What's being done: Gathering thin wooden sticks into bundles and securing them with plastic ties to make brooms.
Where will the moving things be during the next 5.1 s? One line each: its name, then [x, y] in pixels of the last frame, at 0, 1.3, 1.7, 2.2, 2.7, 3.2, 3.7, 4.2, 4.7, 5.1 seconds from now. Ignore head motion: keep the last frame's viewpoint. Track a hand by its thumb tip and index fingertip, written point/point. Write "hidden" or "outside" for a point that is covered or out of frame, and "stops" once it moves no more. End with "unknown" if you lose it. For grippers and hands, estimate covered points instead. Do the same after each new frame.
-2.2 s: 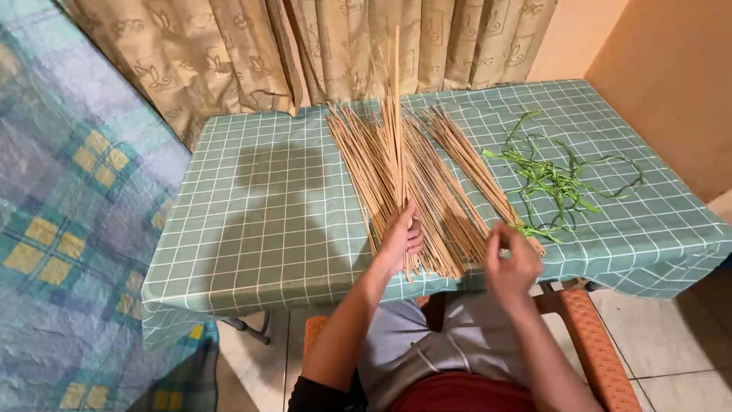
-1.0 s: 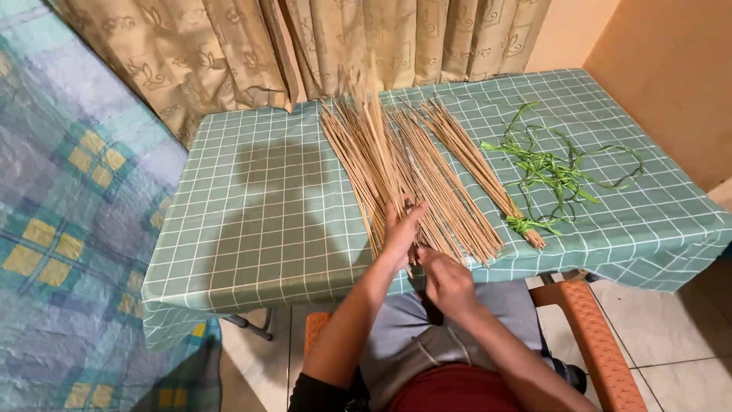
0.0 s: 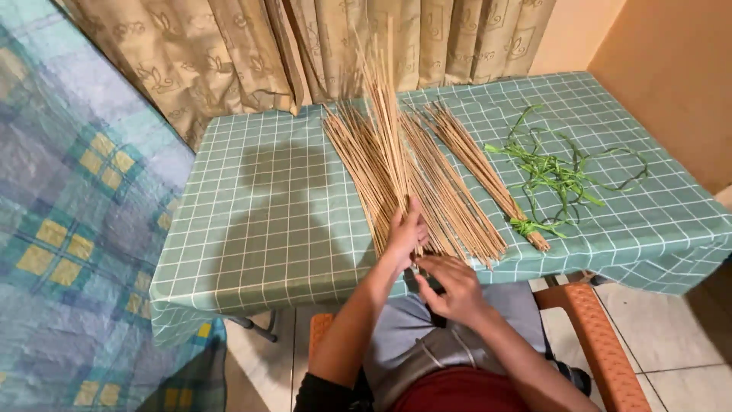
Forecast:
left hand: [414, 198]/[419, 207] [407, 193]/[408, 217] [408, 195]/[412, 213] [416, 197]/[422, 215] [409, 195]/[420, 214] [379, 196]/[411, 215] [382, 197]/[411, 216] [408, 195]/[416, 216] [420, 199]/[424, 219] [391, 193]/[419, 208]
right hand: [415, 276]/[414, 264] [463, 241]/[468, 241] [496, 238]/[499, 215] [410, 275]/[413, 256] [418, 269]/[417, 249] [468, 254]/[474, 251] [504, 228]/[508, 218] [440, 268]/[438, 269] [408, 265]/[414, 257] [412, 264]/[417, 253]

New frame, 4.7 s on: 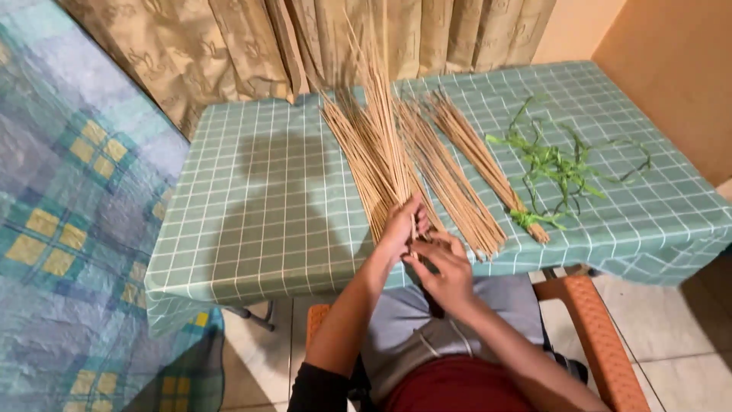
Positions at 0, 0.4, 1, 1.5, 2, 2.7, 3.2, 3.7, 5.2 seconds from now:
left hand: [421, 191]/[424, 211] [391, 184]/[419, 200] [387, 185]/[410, 200] [397, 185]/[418, 202] [394, 186]/[416, 202] [398, 187]/[416, 203] [391, 186]/[413, 204] [392, 187]/[414, 205] [415, 189]/[415, 202]
right hand: [407, 257]/[414, 249] [411, 257]/[416, 246] [419, 266]/[424, 250] [429, 236]/[424, 237] [441, 234]/[440, 235] [440, 236]/[437, 236] [441, 249]/[456, 252] [473, 221]/[477, 228] [425, 252]/[422, 264]

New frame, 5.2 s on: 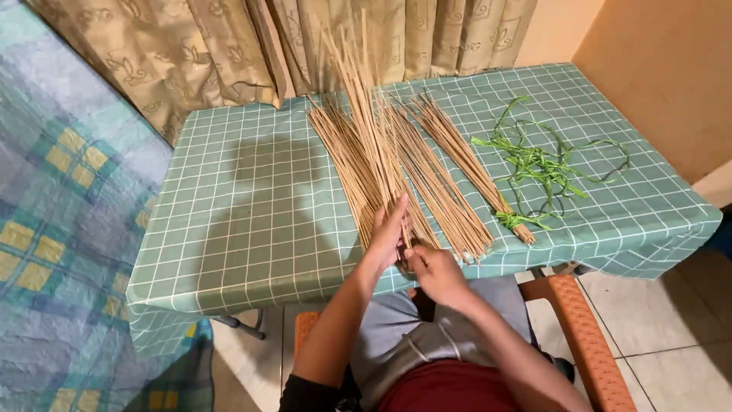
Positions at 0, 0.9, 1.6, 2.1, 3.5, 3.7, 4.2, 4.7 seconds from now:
bundle of thin wooden sticks: [372, 143] [354, 150] [344, 152] [351, 150] [370, 142] [371, 141] [354, 141] [356, 143]
left hand: [401, 194]/[402, 208] [393, 193]/[397, 213] [385, 189]/[392, 221] [391, 191]/[399, 220] [399, 193]/[408, 214] [395, 193]/[412, 205] [400, 196]/[407, 218] [368, 193]/[397, 208]
right hand: [413, 257]/[410, 269] [401, 252]/[414, 253] [404, 269]/[419, 249] [407, 255]/[421, 245] [474, 220]/[481, 227] [433, 245]/[436, 252] [418, 260]/[418, 255] [410, 276]/[394, 244]

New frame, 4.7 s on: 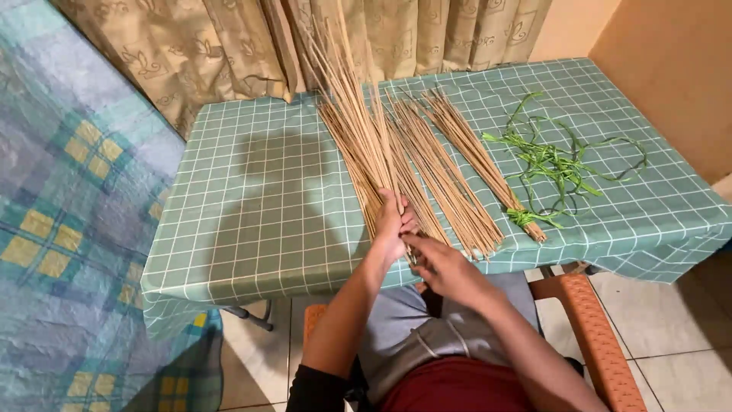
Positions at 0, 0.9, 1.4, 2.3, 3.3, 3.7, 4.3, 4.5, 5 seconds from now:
bundle of thin wooden sticks: [366, 135] [374, 136] [383, 129] [378, 134] [389, 136] [373, 141] [366, 149] [374, 142] [376, 140]
left hand: [377, 186]/[406, 202] [389, 185]/[407, 205] [394, 185]/[413, 204] [400, 185]/[410, 207] [429, 201]/[423, 212] [414, 192]/[406, 209] [409, 190]/[403, 207] stops
right hand: [418, 270]/[403, 237] [486, 221]/[489, 223] [453, 226]/[451, 223] [474, 238]/[483, 234] [419, 246]/[421, 246] [429, 263]/[424, 241] [428, 271]/[418, 244] [429, 270]/[428, 246] [418, 253]/[423, 235]

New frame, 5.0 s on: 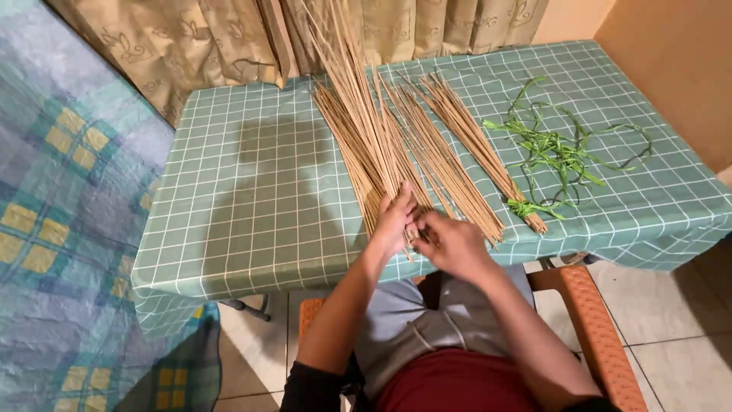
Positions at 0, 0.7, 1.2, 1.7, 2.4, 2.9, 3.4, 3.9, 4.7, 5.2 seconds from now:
bundle of thin wooden sticks: [372, 128] [371, 135] [382, 185] [385, 191] [394, 159] [384, 117] [369, 130] [374, 123] [385, 122] [377, 126]
left hand: [407, 176]/[401, 195] [408, 184]/[406, 207] [419, 242]/[408, 269] [419, 256]/[409, 283] [413, 208]/[409, 220] [416, 177]/[400, 189] [403, 181]/[403, 189] [415, 175]/[403, 189] [422, 186]/[407, 194] [419, 183]/[402, 196]
right hand: [416, 245]/[420, 227] [464, 206]/[477, 195] [488, 259]/[487, 240] [484, 258]/[486, 257] [499, 213]/[504, 215] [411, 213]/[419, 216] [423, 264]/[416, 210] [409, 239]/[416, 202] [453, 228]/[460, 231] [458, 224]/[464, 220]

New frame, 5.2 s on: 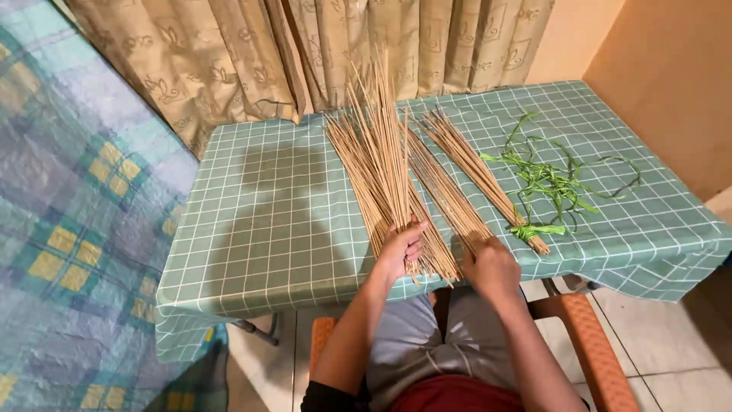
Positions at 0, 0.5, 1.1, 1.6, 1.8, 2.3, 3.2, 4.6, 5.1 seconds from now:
bundle of thin wooden sticks: [390, 169] [386, 167] [397, 161] [381, 157] [390, 157] [374, 147] [342, 152] [330, 219] [318, 222]
green plastic ties: [550, 180] [550, 180] [550, 180] [550, 180] [550, 180] [550, 180] [550, 180] [555, 171] [536, 147]
left hand: [429, 220]/[413, 232] [421, 215]/[415, 228] [425, 212]/[412, 224] [407, 201]/[409, 234] [414, 202]/[411, 236] [418, 206]/[411, 235] [462, 222]/[444, 221] [415, 227]/[427, 234] [414, 225]/[424, 232]
right hand: [465, 257]/[471, 253] [484, 244]/[490, 244] [421, 264]/[425, 262] [432, 297]/[431, 286] [417, 283]/[424, 274] [417, 280]/[426, 266] [445, 257]/[437, 248] [521, 206]/[529, 209] [526, 143]/[524, 132]

